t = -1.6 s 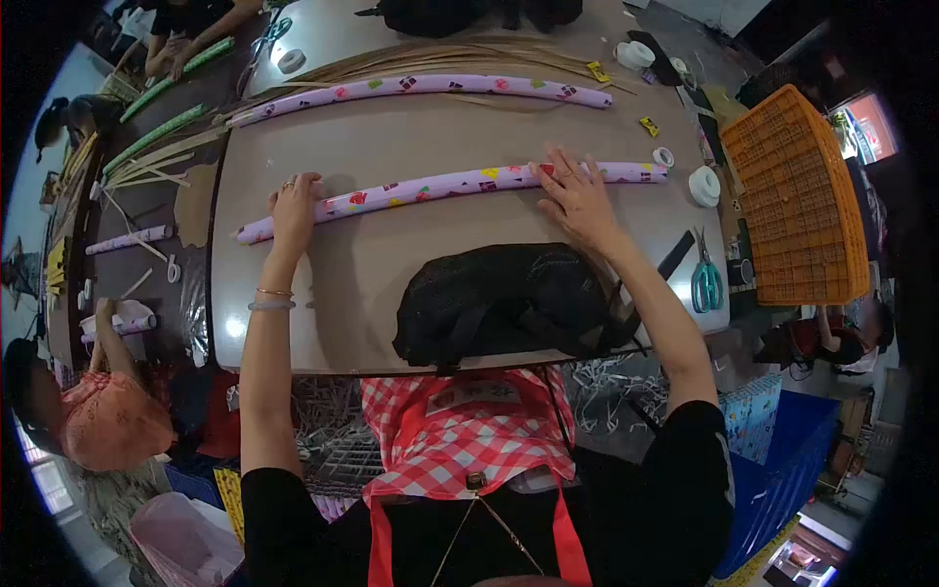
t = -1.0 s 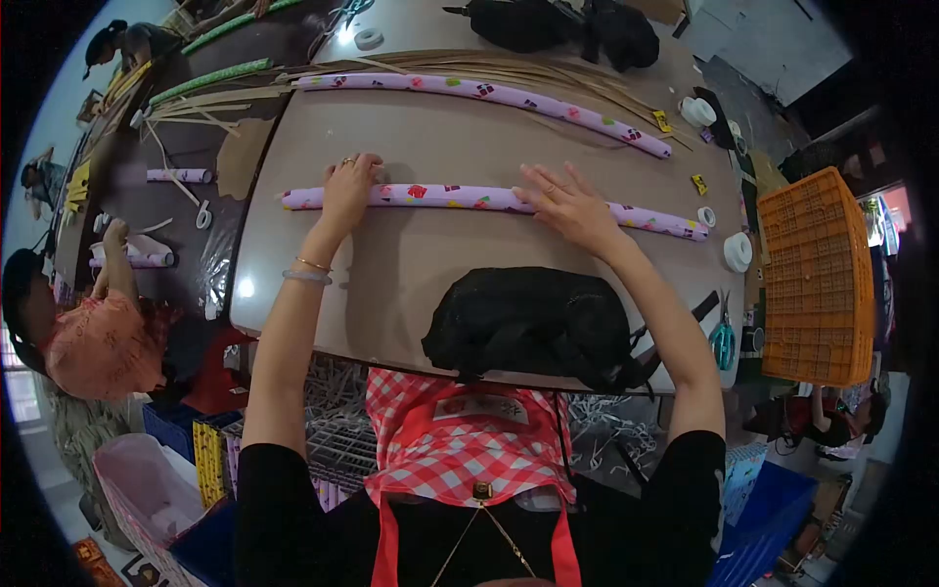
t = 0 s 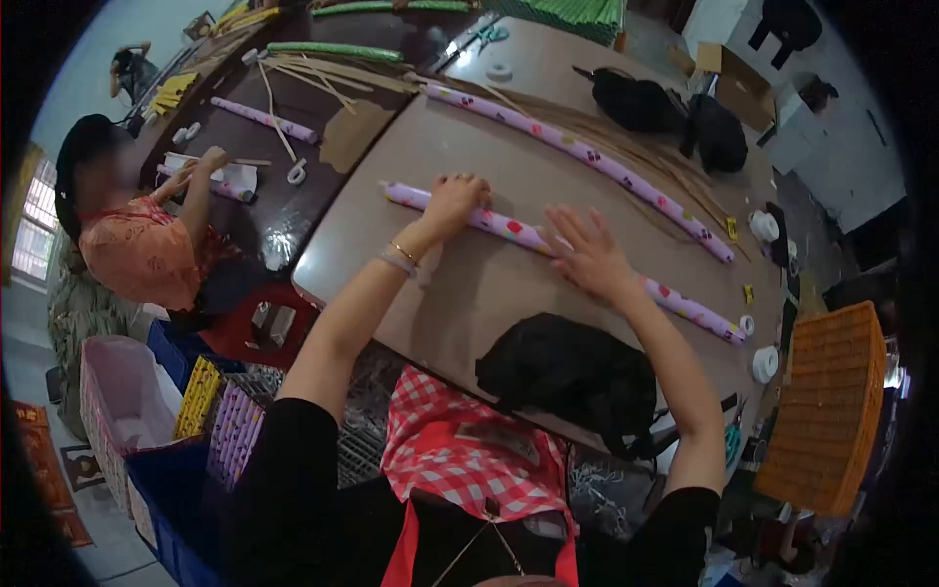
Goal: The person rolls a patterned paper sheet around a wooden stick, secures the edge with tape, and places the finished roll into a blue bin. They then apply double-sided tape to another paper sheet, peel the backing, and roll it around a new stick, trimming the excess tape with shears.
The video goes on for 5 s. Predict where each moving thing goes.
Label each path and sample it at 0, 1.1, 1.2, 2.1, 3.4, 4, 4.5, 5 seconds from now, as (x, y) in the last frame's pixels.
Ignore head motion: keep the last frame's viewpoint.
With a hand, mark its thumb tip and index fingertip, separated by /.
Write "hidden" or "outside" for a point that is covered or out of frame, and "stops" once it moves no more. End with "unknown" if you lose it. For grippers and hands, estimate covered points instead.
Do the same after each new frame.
purple patterned paper roll with stick: (565, 248) (561, 247) (560, 247) (561, 249) (553, 246) (558, 248) (548, 242) (547, 242)
left hand: (484, 198)/(482, 195) (551, 277)/(543, 221) (528, 273)/(515, 213) (510, 231)/(439, 199) (506, 228)/(484, 201) (506, 227)/(483, 194) (503, 227)/(483, 195) (478, 244)/(466, 206)
right hand: (558, 263)/(541, 232) (573, 266)/(558, 242) (574, 266)/(557, 243) (576, 266)/(557, 244) (575, 272)/(558, 241) (545, 246)/(546, 214) (519, 233)/(517, 208) (532, 245)/(529, 210)

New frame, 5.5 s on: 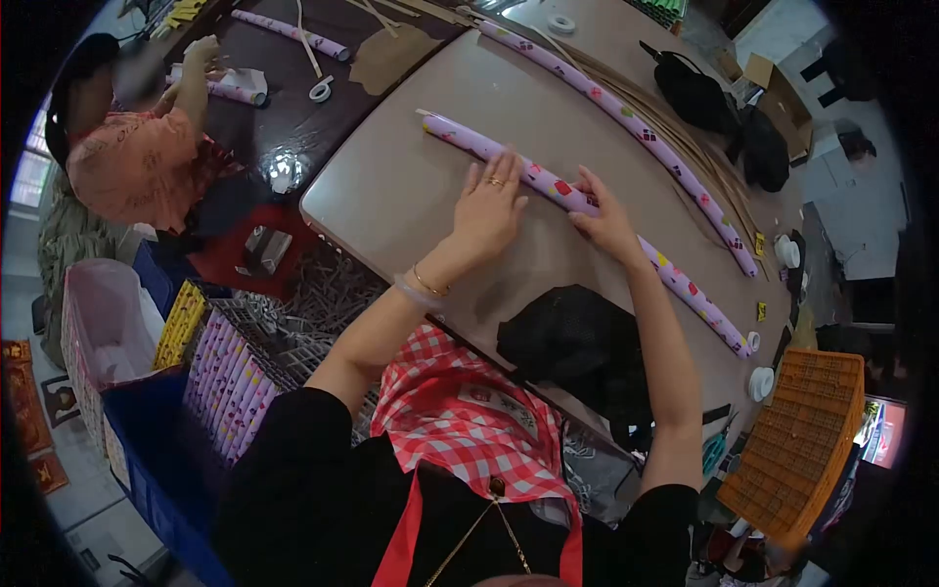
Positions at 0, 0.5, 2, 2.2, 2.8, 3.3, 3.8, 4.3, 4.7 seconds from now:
purple patterned paper roll with stick: (590, 208) (591, 212) (609, 231) (620, 239) (595, 229) (626, 245) (611, 239) (648, 165) (643, 146)
left hand: (522, 202)/(516, 158) (433, 134)/(400, 123) (434, 118)/(423, 129) (429, 121)/(420, 130) (422, 112)/(412, 126) (425, 119)/(419, 130) (419, 114)/(421, 114) (494, 140)/(492, 116) (498, 141)/(495, 116)
right hand: (575, 217)/(581, 172) (571, 217)/(581, 171) (711, 346)/(733, 326) (702, 337)/(724, 316) (743, 365)/(758, 364) (748, 352)/(753, 350) (747, 350)/(748, 343) (757, 306)/(757, 304) (748, 277)/(748, 275)

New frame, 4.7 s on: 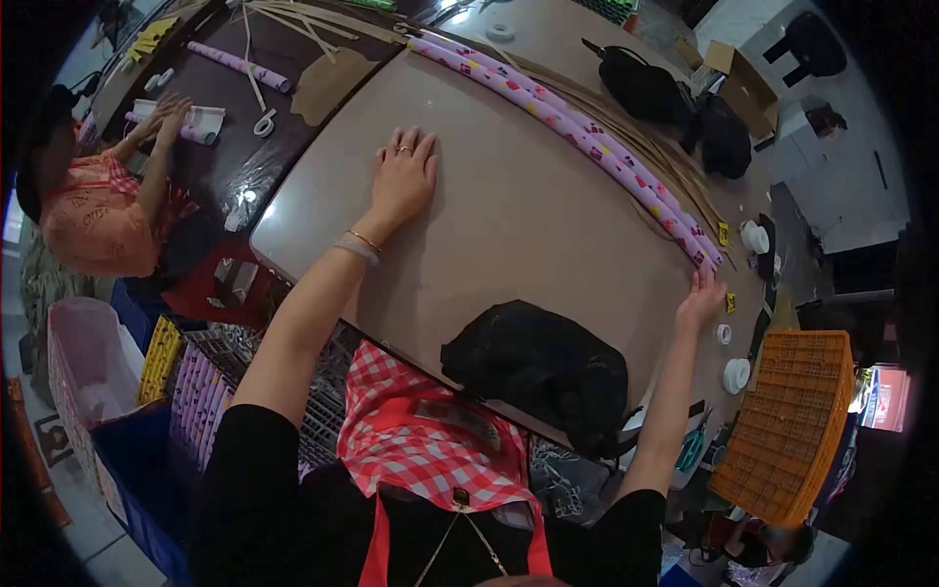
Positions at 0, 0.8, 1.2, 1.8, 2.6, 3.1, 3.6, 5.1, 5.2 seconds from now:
loosely rolled purple patterned paper sheet: hidden hidden hidden hidden (257, 472) (253, 479) (209, 443) (530, 231) (532, 234)
black waist bag: (540, 367) (540, 367) (540, 367) (529, 323) (524, 313) (522, 321) (522, 324) (538, 346) (538, 346)
left hand: (432, 160)/(428, 135) (431, 159)/(430, 138) (432, 159)/(427, 148) (306, 363)/(303, 352) (276, 455)/(273, 450) (277, 462)/(273, 455) (215, 440)/(202, 431) (663, 336)/(672, 325) (661, 333)/(668, 324)
right hand: (712, 269)/(712, 266) (659, 262)/(657, 258) (592, 354)/(600, 276) (511, 349)/(507, 311) (513, 330)/(496, 298) (507, 332)/(489, 297) (521, 333)/(495, 295) (685, 349)/(696, 327) (685, 346)/(698, 324)

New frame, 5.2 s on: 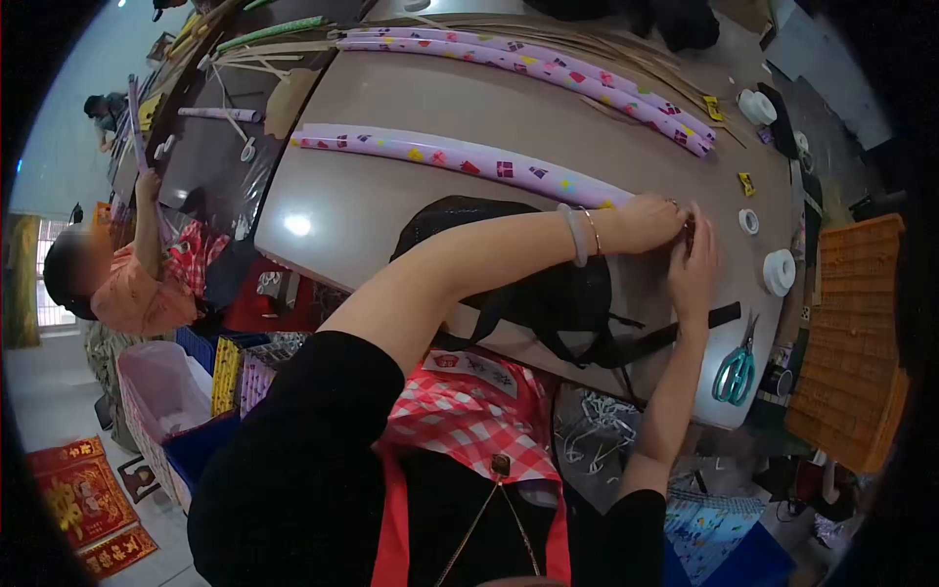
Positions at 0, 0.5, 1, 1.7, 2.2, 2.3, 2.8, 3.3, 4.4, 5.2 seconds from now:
loosely rolled purple patterned paper sheet: (489, 163) (510, 175) (516, 170) (548, 196) (543, 193) (546, 192) stops
small white tape roll: (748, 222) (748, 222) (748, 222) (748, 220) (718, 185) (692, 176) (548, 173) (486, 197) (337, 128) (345, 135)
left hand: (660, 230)/(667, 218) (647, 244)/(667, 214) (420, 164)/(428, 146) (453, 189)/(474, 167) (450, 188)/(470, 161) (450, 188)/(469, 163) (509, 178)/(513, 159) (438, 193)/(434, 182) (314, 129)/(313, 125) (330, 133)/(329, 130)
right hand: (685, 235)/(693, 204) (676, 248)/(688, 210) (673, 244)/(686, 209) (736, 239)/(744, 224) (714, 201)/(721, 192) (690, 193)/(695, 183) (540, 196)/(544, 180) (481, 214)/(500, 221) (324, 123)/(331, 129) (331, 132)/(339, 137)

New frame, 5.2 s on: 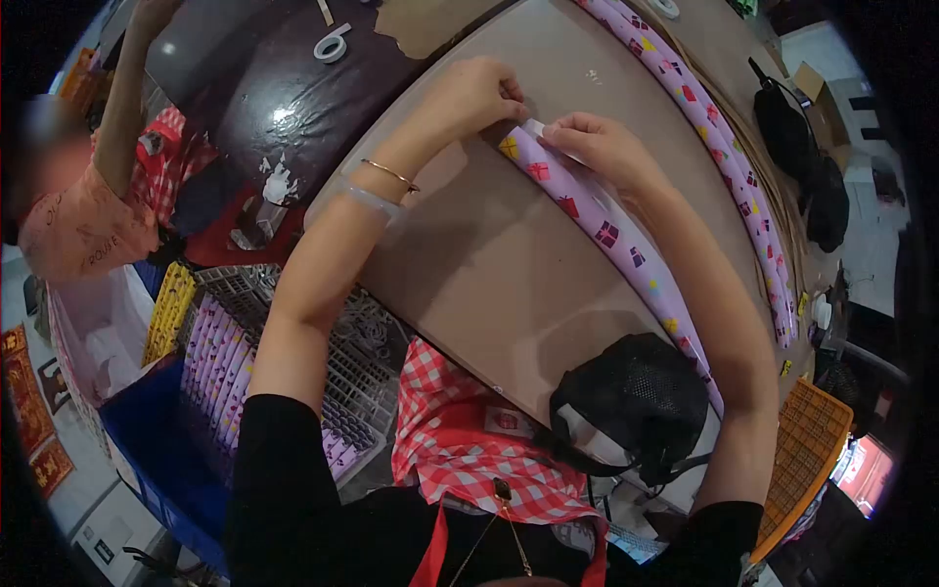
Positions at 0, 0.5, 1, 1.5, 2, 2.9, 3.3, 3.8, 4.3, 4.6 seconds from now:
loosely rolled purple patterned paper sheet: (643, 264) (649, 264) (644, 266) (646, 268) (651, 268) (649, 271) (636, 263) (620, 254) stops
small white tape roll: (537, 129) (535, 131) (535, 131) (534, 130) (538, 131) (543, 133) (567, 149) (576, 138) (597, 154) (614, 162)
right hand: (546, 128)/(543, 138) (543, 136)/(546, 142) (544, 136)/(552, 141) (543, 132)/(552, 135) (544, 132)/(551, 141) (549, 130)/(567, 147) (546, 126)/(554, 134) (547, 121)/(561, 131) (571, 136)/(583, 157) (603, 148)/(601, 161)

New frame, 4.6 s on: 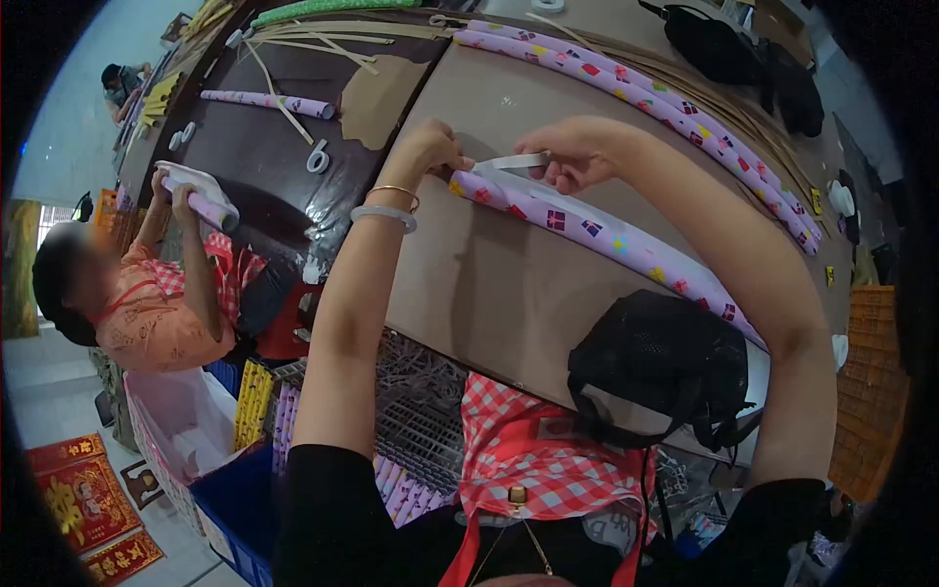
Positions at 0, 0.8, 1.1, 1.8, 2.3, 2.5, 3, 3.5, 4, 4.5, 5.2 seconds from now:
loosely rolled purple patterned paper sheet: (631, 247) (624, 254) (615, 252) (614, 234) (623, 234) (642, 249) (648, 255) (636, 249) stops
small white tape roll: (534, 161) (564, 176) (575, 176) (612, 194) (657, 216) (666, 218) (664, 228) (660, 223) (655, 231) (650, 232) (648, 236)
right hand: (520, 155)/(524, 166) (570, 167)/(565, 167) (581, 168)/(568, 173) (609, 213)/(620, 206) (649, 224)/(660, 225) (650, 222)/(661, 230) (649, 229)/(660, 242) (647, 228)/(660, 239) (643, 232)/(659, 240) (640, 234)/(655, 241) (639, 232)/(647, 239)

